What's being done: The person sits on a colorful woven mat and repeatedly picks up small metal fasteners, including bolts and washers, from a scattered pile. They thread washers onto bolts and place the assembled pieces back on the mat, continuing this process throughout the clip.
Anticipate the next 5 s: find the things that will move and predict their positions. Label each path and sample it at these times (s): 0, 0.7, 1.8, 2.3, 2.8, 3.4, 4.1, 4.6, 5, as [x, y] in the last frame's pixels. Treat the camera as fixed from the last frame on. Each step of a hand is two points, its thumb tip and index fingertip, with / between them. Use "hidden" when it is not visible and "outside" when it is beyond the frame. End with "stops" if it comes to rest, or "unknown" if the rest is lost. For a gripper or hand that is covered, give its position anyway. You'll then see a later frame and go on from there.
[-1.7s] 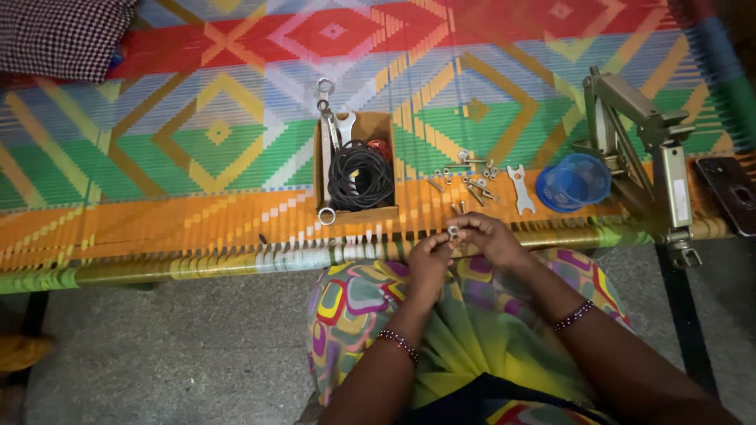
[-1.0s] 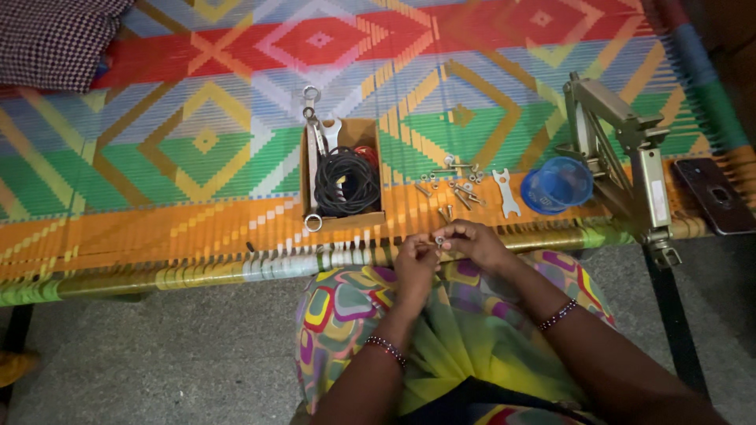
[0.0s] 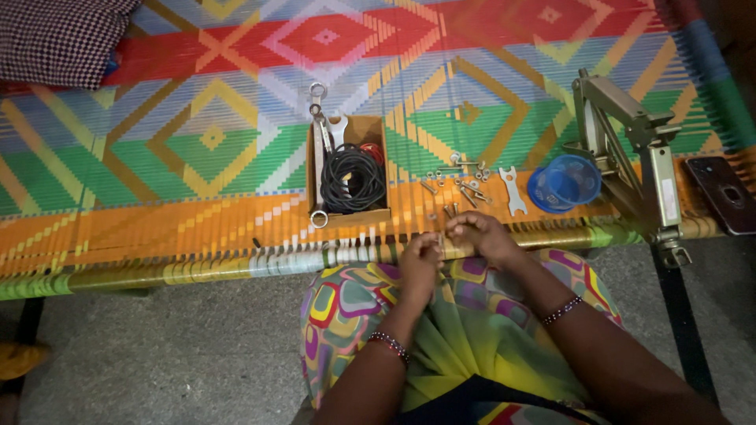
steel bolt: [436, 242] [416, 235] [439, 241] [439, 242] [436, 239] [435, 244] [424, 245] stops
shiny metal washer: [432, 216] hidden [448, 235] [447, 238] [445, 236] [443, 241] hidden hidden hidden
left hand: [437, 248]/[438, 238] [419, 238]/[421, 233] [439, 246]/[439, 238] [440, 244]/[439, 237] [434, 242]/[432, 227] [439, 244]/[434, 239] [436, 243]/[426, 244] [424, 242]/[425, 238] [432, 242]/[428, 243]
right hand: [457, 230]/[451, 227] [436, 233]/[424, 218] [453, 231]/[452, 223] [450, 234]/[445, 228] [450, 238]/[447, 230] [449, 240]/[442, 231] [485, 217]/[474, 195] [490, 197]/[480, 190] [490, 196]/[484, 194]

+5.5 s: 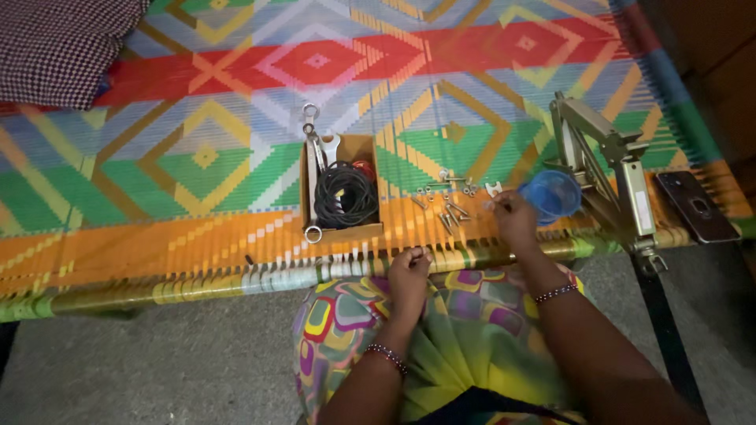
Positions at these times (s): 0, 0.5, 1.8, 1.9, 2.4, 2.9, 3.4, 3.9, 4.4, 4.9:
steel bolt: [419, 256] [427, 255] [417, 251] [418, 249] [421, 253] [411, 251] [413, 255] [433, 257] [452, 268] [453, 270]
thin flat washer: [489, 205] [478, 218] [483, 208] stops
silver hex nut: hidden hidden hidden hidden hidden hidden hidden [455, 249] [472, 265] [461, 268]
left hand: [429, 255]/[427, 251] [430, 254]/[435, 249] [425, 250]/[423, 248] [425, 247]/[424, 249] [423, 249]/[425, 250] [415, 247]/[417, 248] [420, 251]/[417, 251] [435, 253]/[437, 258] [455, 268]/[454, 265] [451, 267]/[449, 268]
right hand: [490, 205]/[495, 202] [480, 223]/[477, 215] [496, 216]/[500, 212] [487, 213]/[487, 207] [474, 224]/[469, 218] [459, 234]/[459, 230] [453, 240]/[452, 238] [455, 251]/[452, 254] [464, 274]/[466, 262] [469, 265]/[467, 259]

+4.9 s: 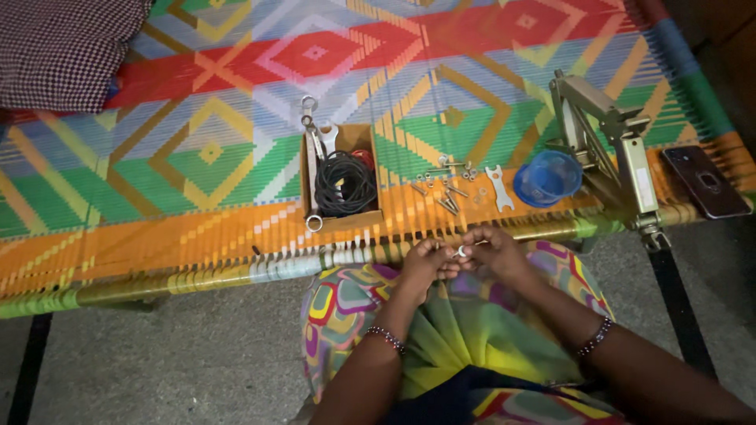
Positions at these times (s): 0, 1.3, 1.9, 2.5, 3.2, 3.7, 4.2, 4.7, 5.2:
steel bolt: [452, 253] [426, 239] [421, 239] stops
silver hex nut: [462, 251] [462, 226] [450, 220] [439, 215] stops
left hand: [450, 249]/[448, 250] [434, 236]/[435, 232] [429, 239]/[430, 235] [427, 237]/[422, 230] [424, 240]/[423, 232] [427, 236]/[422, 231] [427, 234]/[422, 233] stops
right hand: [468, 247]/[466, 241] [470, 229]/[465, 220] [445, 221]/[440, 213] [488, 196]/[484, 194] [480, 199]/[473, 194] [456, 156]/[451, 150] [458, 165]/[455, 162] [461, 165]/[460, 165] [471, 189]/[469, 184]

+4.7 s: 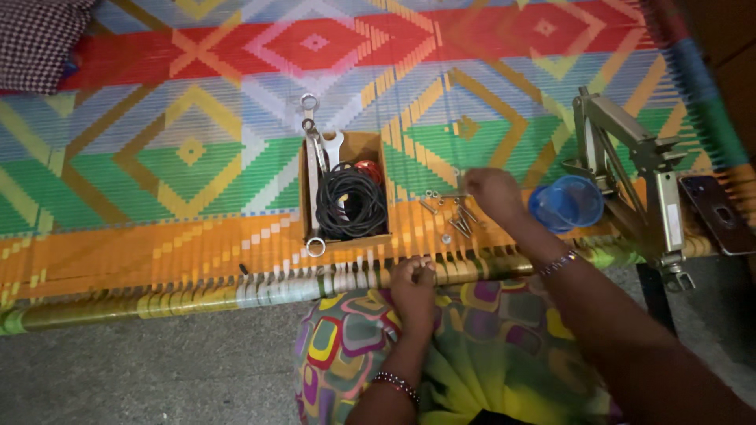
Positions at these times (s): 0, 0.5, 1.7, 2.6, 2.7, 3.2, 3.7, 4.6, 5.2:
steel bolt: [421, 266] [421, 263] [427, 270] [468, 310] [467, 319] [471, 329] stops
small steel nut: hidden hidden [499, 260] [478, 306] [477, 315] [475, 320] [480, 323] [483, 327] [488, 328]
left hand: [430, 266]/[426, 263] [425, 265]/[426, 259] [430, 266]/[433, 260] [467, 320]/[465, 315] [471, 328]/[470, 321] [478, 336]/[473, 332] [481, 337]/[479, 327] [484, 339]/[479, 334] [477, 335]/[469, 323]
right hand: [469, 185]/[468, 184] [481, 215]/[478, 208] [508, 266]/[502, 259] [487, 314]/[477, 301] [483, 323]/[472, 308] [482, 326]/[472, 314] [489, 329]/[480, 318] [488, 334]/[483, 321] [492, 335]/[482, 319]

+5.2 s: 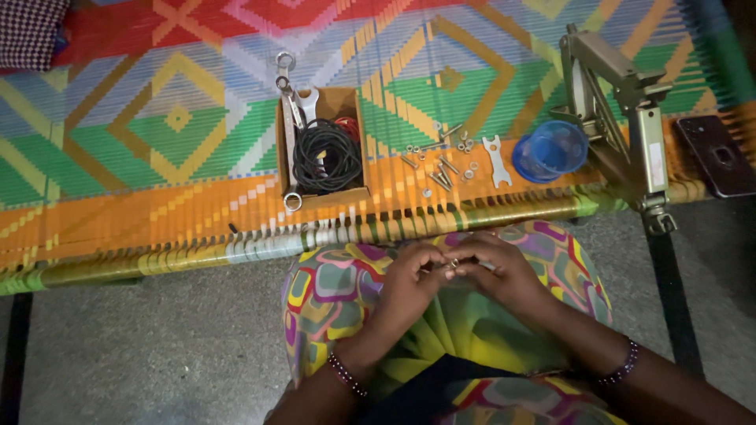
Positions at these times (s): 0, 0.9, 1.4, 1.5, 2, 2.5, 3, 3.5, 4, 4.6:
steel bolt: [448, 266] [447, 265] [449, 266] [449, 266] [451, 265] [447, 268] [443, 265] [441, 266] [440, 269] [387, 226]
small steel nut: [455, 263] [452, 262] [454, 265] [455, 263] [456, 264] [455, 265] [452, 264] [449, 262] [448, 265] [393, 222]
left hand: [449, 273]/[441, 262] [446, 271]/[445, 267] [446, 271]/[450, 262] [446, 271]/[449, 263] [448, 269]/[449, 266] [450, 276]/[448, 262] [442, 269]/[438, 256] [443, 268]/[440, 257] [439, 271]/[432, 260] [396, 228]/[391, 223]
right hand: [459, 270]/[449, 255] [455, 274]/[450, 253] [458, 271]/[450, 258] [460, 272]/[451, 259] [460, 271]/[454, 258] [456, 272]/[455, 259] [454, 274]/[456, 258] [457, 275]/[449, 248] [456, 275]/[450, 252] [462, 215]/[461, 203]

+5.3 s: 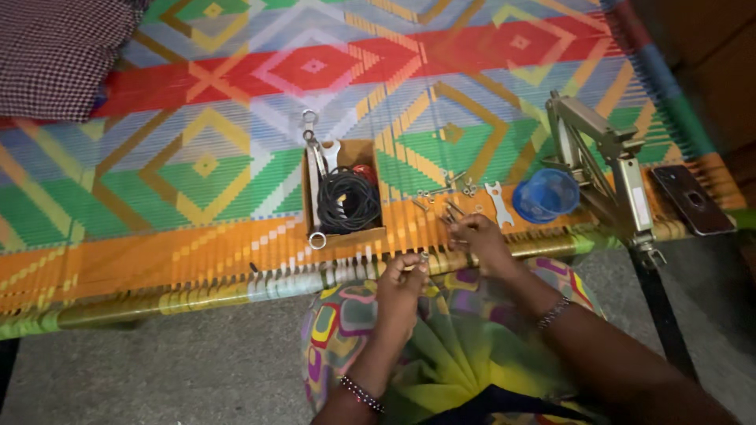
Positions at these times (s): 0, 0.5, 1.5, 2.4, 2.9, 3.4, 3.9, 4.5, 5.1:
steel bolt: [416, 263] [427, 268] [456, 272] [459, 276] stops
silver hex nut: [450, 228] [471, 271] [475, 269] [472, 274] stops
small steel nut: [423, 257] [432, 264] [449, 276] [453, 280] stops
left hand: [423, 266]/[422, 260] [435, 268]/[433, 265] [447, 284]/[445, 279] [451, 287]/[451, 285] [454, 289]/[455, 283] [453, 287]/[458, 288] stops
right hand: [457, 225]/[458, 225] [470, 260]/[463, 258] [472, 276]/[465, 262] [476, 272]/[464, 264] [471, 275]/[463, 265] [473, 274]/[463, 268] [471, 278]/[462, 270] [470, 279]/[461, 273] [468, 284]/[459, 276]

